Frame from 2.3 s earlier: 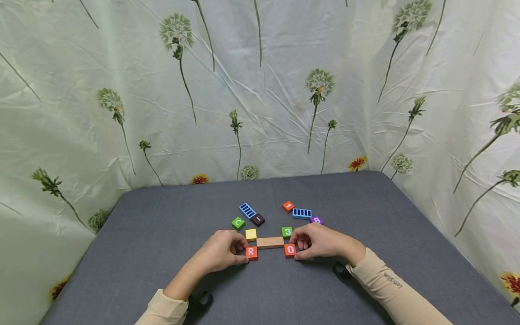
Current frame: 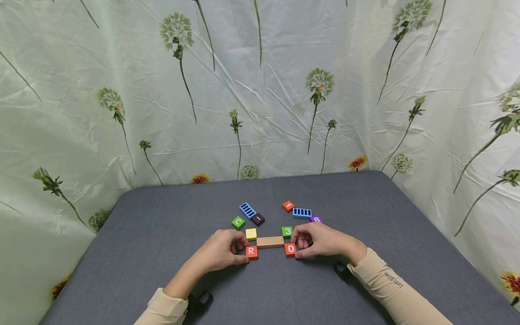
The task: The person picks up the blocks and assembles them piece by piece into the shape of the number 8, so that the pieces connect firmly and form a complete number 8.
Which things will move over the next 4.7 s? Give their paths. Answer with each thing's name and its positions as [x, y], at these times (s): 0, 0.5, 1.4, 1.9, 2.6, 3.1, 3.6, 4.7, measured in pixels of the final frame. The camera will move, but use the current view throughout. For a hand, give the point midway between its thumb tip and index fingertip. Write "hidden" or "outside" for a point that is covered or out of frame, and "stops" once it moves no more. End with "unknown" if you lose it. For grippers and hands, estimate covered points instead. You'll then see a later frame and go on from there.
green square block with letter C: [238, 222] [238, 222] [238, 222] [239, 222] [239, 222] [238, 222] [236, 224] [247, 245]
left hand: [245, 257] [243, 255] [234, 224] [237, 225] [235, 227] [233, 228] [231, 230] [242, 254]

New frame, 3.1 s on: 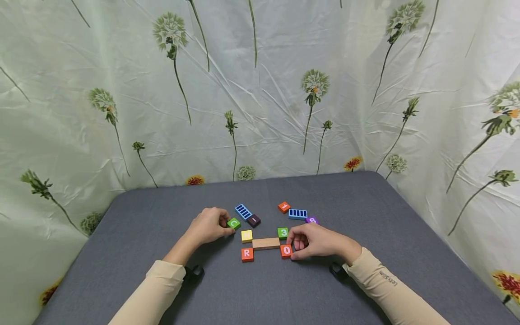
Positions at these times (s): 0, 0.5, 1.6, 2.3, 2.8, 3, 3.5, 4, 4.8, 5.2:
green square block with letter C: [233, 224] [231, 225] [242, 247] [246, 267] [248, 272] [248, 271] [250, 270] [254, 269] stops
left hand: [228, 230] [226, 232] [238, 256] [242, 276] [242, 281] [243, 282] [245, 281] [249, 280] stops

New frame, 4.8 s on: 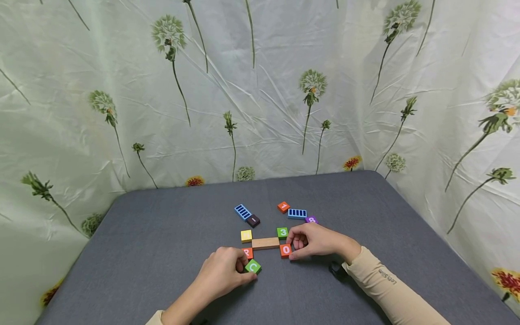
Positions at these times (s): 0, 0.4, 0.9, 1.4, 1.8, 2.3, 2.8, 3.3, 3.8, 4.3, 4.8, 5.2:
right hand: [288, 255] [288, 255] [288, 255] [288, 249] [288, 225] [285, 210] [282, 209] [280, 208] [280, 208] [279, 207] [278, 209] [281, 216]

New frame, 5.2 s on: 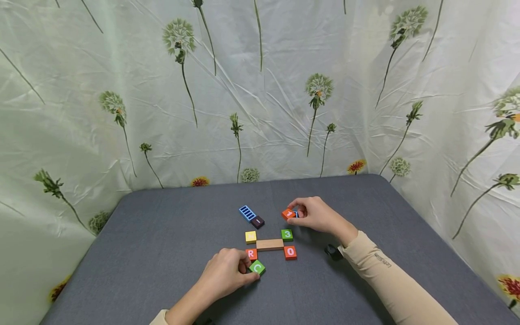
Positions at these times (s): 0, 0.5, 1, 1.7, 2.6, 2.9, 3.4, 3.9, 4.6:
red square block with number 1: [288, 214] [289, 229] [288, 249] [287, 269] [287, 272] [287, 272] [287, 272] [288, 270] [288, 267]
right hand: [286, 218] [287, 235] [286, 253] [284, 274] [289, 275] stops

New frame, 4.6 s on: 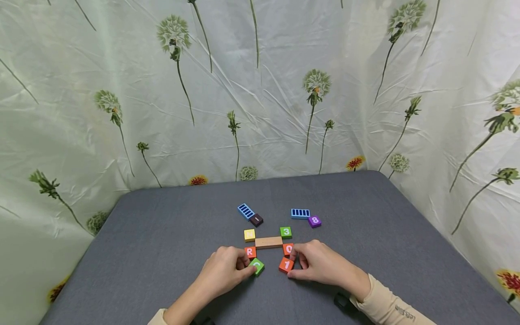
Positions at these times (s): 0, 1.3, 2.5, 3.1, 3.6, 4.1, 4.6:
right hand: [289, 273] [289, 271] [287, 271] [288, 256] [267, 225] [251, 216] [247, 215]

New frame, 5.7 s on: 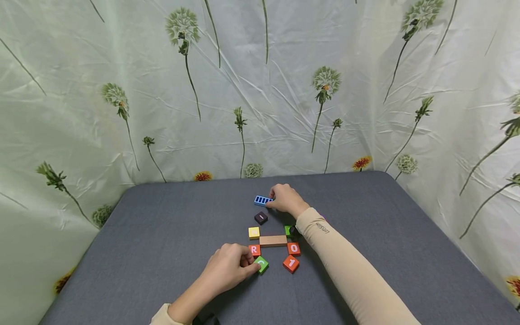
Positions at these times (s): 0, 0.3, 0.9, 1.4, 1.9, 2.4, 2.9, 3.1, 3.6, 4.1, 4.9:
blue striped rectangular block: [264, 201] [264, 201] [268, 202] [272, 205] [276, 213] [276, 224] [277, 233] [278, 237] [278, 255] [278, 271] [278, 277]
right hand: [265, 204] [267, 205] [271, 204] [276, 208] [280, 216] [282, 229] [283, 238] [284, 243] [284, 259] [283, 275] [281, 280]

